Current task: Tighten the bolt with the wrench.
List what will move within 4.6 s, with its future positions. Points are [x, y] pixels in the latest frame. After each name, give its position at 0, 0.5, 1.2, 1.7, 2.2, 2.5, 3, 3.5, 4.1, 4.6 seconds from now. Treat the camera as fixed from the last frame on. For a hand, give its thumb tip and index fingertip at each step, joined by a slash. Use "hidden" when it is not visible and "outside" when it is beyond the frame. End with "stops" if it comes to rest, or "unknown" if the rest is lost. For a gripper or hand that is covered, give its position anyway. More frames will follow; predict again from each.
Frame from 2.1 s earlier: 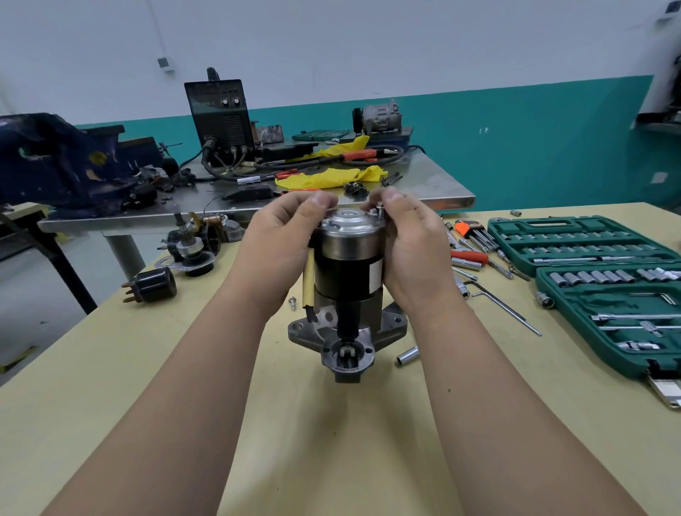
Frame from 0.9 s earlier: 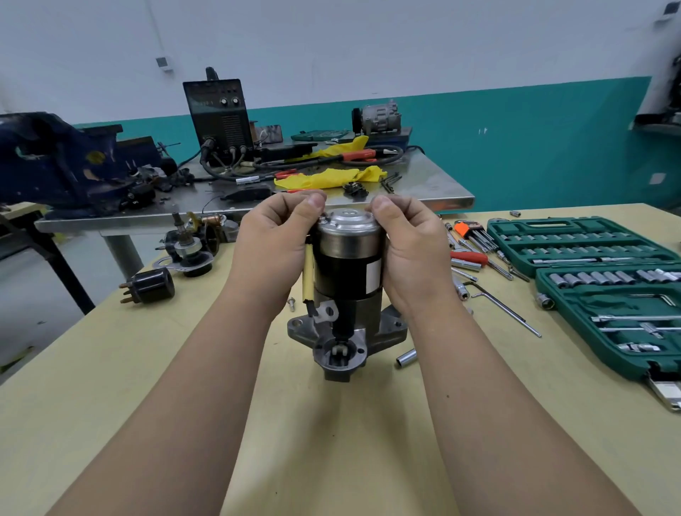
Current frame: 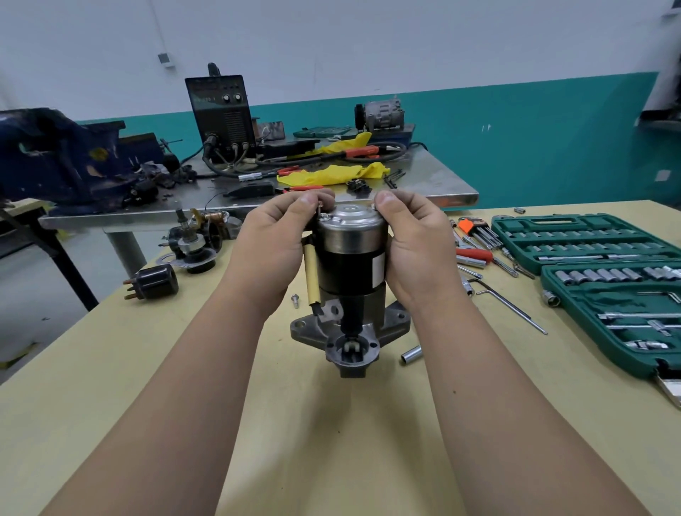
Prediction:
starter through bolt: [320, 209] [333, 210] [328, 211] [327, 215] [321, 210] [322, 212] [333, 212] [335, 208] [319, 212] [331, 214]
left hand: [310, 196]/[339, 206] [335, 191]/[339, 201] [320, 192]/[334, 201] [329, 201]/[326, 211] [320, 197]/[320, 201] [312, 200]/[324, 201] [325, 206]/[327, 211] [325, 197]/[338, 203] [308, 199]/[332, 203] [323, 200]/[328, 209]

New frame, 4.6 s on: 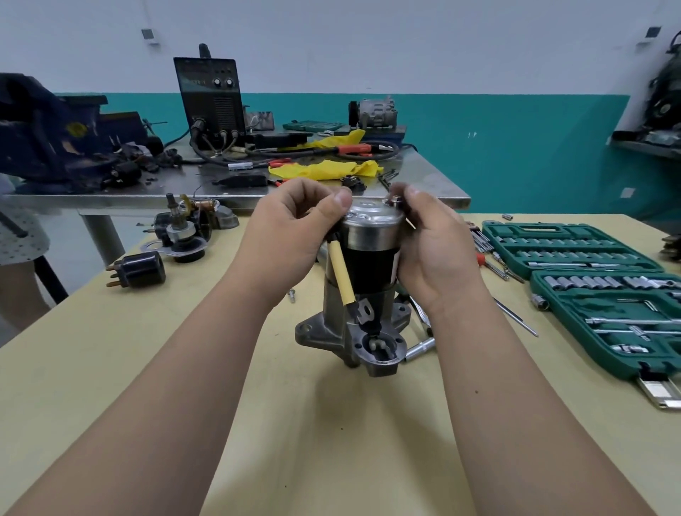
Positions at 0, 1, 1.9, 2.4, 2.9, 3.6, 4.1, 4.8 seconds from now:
starter motor: [364, 287] [364, 287] [365, 288] [365, 287] [378, 288] [365, 291] [365, 284] [369, 288]
starter through bolt: [397, 201] [396, 202] [400, 204] [398, 202] [398, 198] [380, 201] [385, 198] [354, 201]
left hand: [339, 192]/[343, 203] [332, 194]/[345, 191] [330, 193]/[352, 200] [327, 194]/[356, 200] [380, 204]/[383, 207] [323, 208]/[343, 200] [343, 199]/[362, 201] [365, 211]/[358, 216]
right hand: [396, 194]/[386, 194] [390, 191]/[389, 199] [394, 200]/[396, 201] [393, 201]/[399, 203] [392, 198]/[389, 197] [379, 196]/[370, 192] [386, 194]/[376, 199] [352, 189]/[375, 200]

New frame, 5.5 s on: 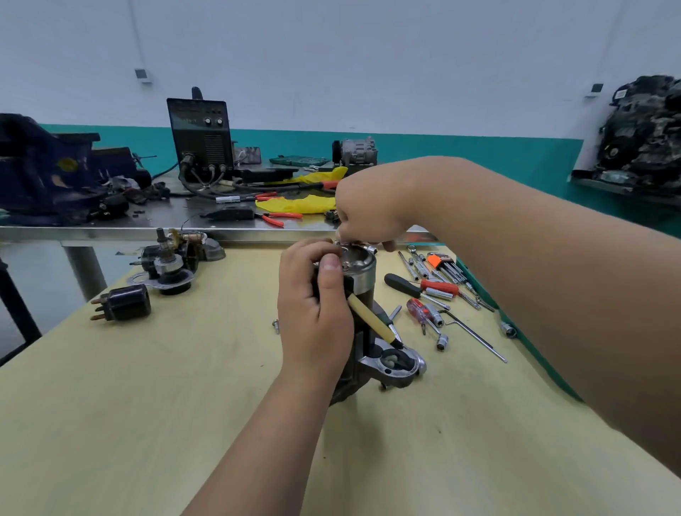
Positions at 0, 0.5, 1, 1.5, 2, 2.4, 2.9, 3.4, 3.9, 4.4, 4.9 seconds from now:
starter motor: [356, 322] [352, 314] [339, 313] [329, 313] [335, 314] [343, 314] [344, 313] [341, 314] [348, 315] [350, 314] [356, 318]
starter through bolt: [342, 243] [343, 236] [337, 236] [330, 236] [330, 237] [340, 236] [340, 237] [347, 238] [345, 237] [342, 237] [351, 239]
left hand: [329, 256]/[340, 249] [318, 246]/[327, 240] [308, 242]/[317, 240] [285, 244]/[301, 235] [293, 246]/[306, 238] [310, 245]/[322, 244] [311, 246]/[321, 242] [306, 249]/[325, 245] [314, 246]/[327, 245] [319, 247]/[327, 241] [328, 252]/[334, 244]
right hand: [340, 229]/[366, 238] [343, 230]/[355, 236] [339, 227]/[351, 238] [327, 228]/[338, 237] [325, 227]/[354, 234] [340, 226]/[357, 236] [338, 230]/[359, 237] [348, 229]/[359, 240] [344, 230]/[361, 239] [342, 228]/[367, 235] [348, 230]/[377, 240]

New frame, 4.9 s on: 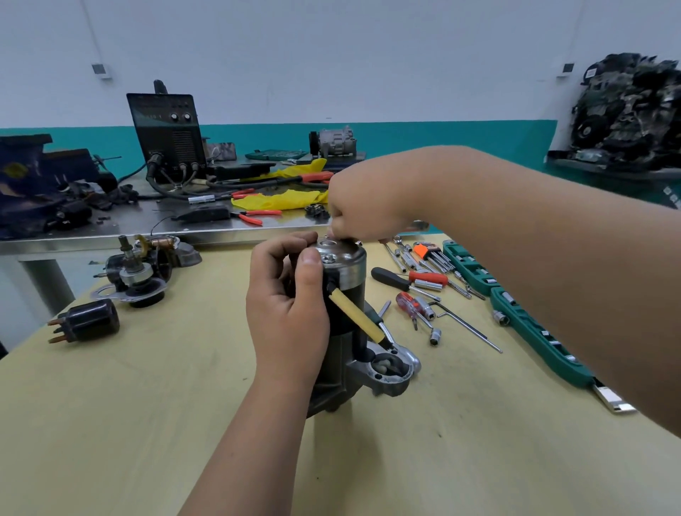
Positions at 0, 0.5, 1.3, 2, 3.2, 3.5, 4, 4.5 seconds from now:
starter motor: [343, 325] [333, 331] [336, 337] [269, 369] [268, 383] [266, 383] [270, 373] [268, 384]
ratchet wrench with socket: [384, 331] [384, 331] [384, 331] [395, 336] [428, 354] [376, 305] [364, 305] [436, 359]
left hand: [307, 253]/[312, 243] [328, 275]/[338, 258] [340, 286]/[341, 274] [319, 339]/[307, 293] [318, 347]/[302, 293] [318, 346]/[304, 293] [323, 349]/[302, 272] [332, 317]/[319, 309]
right hand: [328, 226]/[360, 235] [315, 223]/[347, 232] [325, 222]/[347, 234] [394, 353]/[384, 342] [346, 302]/[350, 309] [338, 302]/[344, 307] [327, 303]/[334, 310] [348, 317]/[343, 302]

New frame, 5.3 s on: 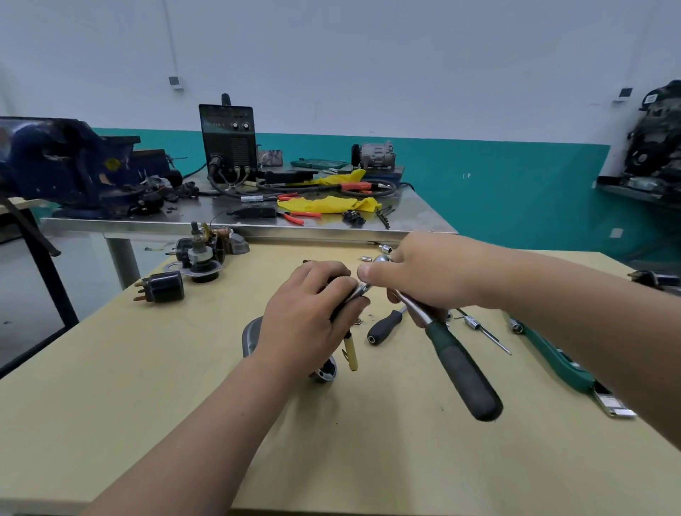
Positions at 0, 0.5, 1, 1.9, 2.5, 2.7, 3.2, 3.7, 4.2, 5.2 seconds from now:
starter motor: [306, 336] [305, 336] [306, 335] [307, 333] [306, 332] [307, 333] [307, 334] [307, 333] [304, 331] [313, 321]
ratchet wrench with socket: [429, 321] [420, 293] [383, 273] [377, 270] [378, 284] [366, 286] [374, 292] [426, 332] [417, 322] [415, 293]
left hand: [361, 290]/[348, 287] [361, 288]/[350, 289] [358, 286]/[349, 288] [354, 286]/[342, 292] [361, 291]/[343, 292] [361, 290]/[345, 282] [351, 288]/[343, 289] [353, 289]/[341, 290] [352, 286]/[342, 289] [350, 297]/[337, 241]
right hand: [354, 268]/[396, 298] [367, 293]/[391, 287] [369, 279]/[375, 265] [361, 285]/[375, 277] [375, 291]/[368, 284] [365, 283]/[356, 274] [358, 287]/[342, 266] [345, 270]/[341, 262] [338, 260]/[339, 259] [362, 240]/[366, 251]

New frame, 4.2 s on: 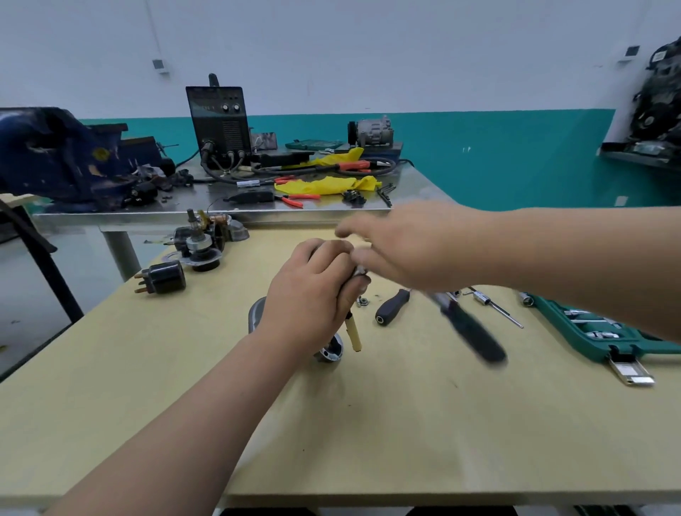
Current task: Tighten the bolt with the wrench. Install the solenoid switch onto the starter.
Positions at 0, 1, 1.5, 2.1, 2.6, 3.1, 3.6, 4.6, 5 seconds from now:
starter motor: [311, 315] [320, 304] [317, 311] [317, 321] [324, 324] [315, 321] [314, 319] [294, 300] [293, 284]
ratchet wrench with socket: [437, 298] [433, 271] [436, 269] [433, 269] [398, 295] [425, 264] [427, 265] [499, 343] hidden
left hand: [358, 266]/[347, 269] [357, 277]/[340, 219] [347, 272]/[353, 236] [363, 258]/[359, 250] [359, 257]/[357, 253] [355, 243]/[355, 260] [357, 244]/[348, 260] [331, 198]/[330, 228] [329, 271]/[315, 221]
right hand: [344, 239]/[343, 238] [367, 217]/[372, 229] [343, 230]/[354, 232] [344, 227]/[351, 226] [358, 227]/[361, 243] [339, 219]/[346, 218] [326, 218]/[339, 218] [444, 302]/[444, 312] [331, 237]/[354, 230]

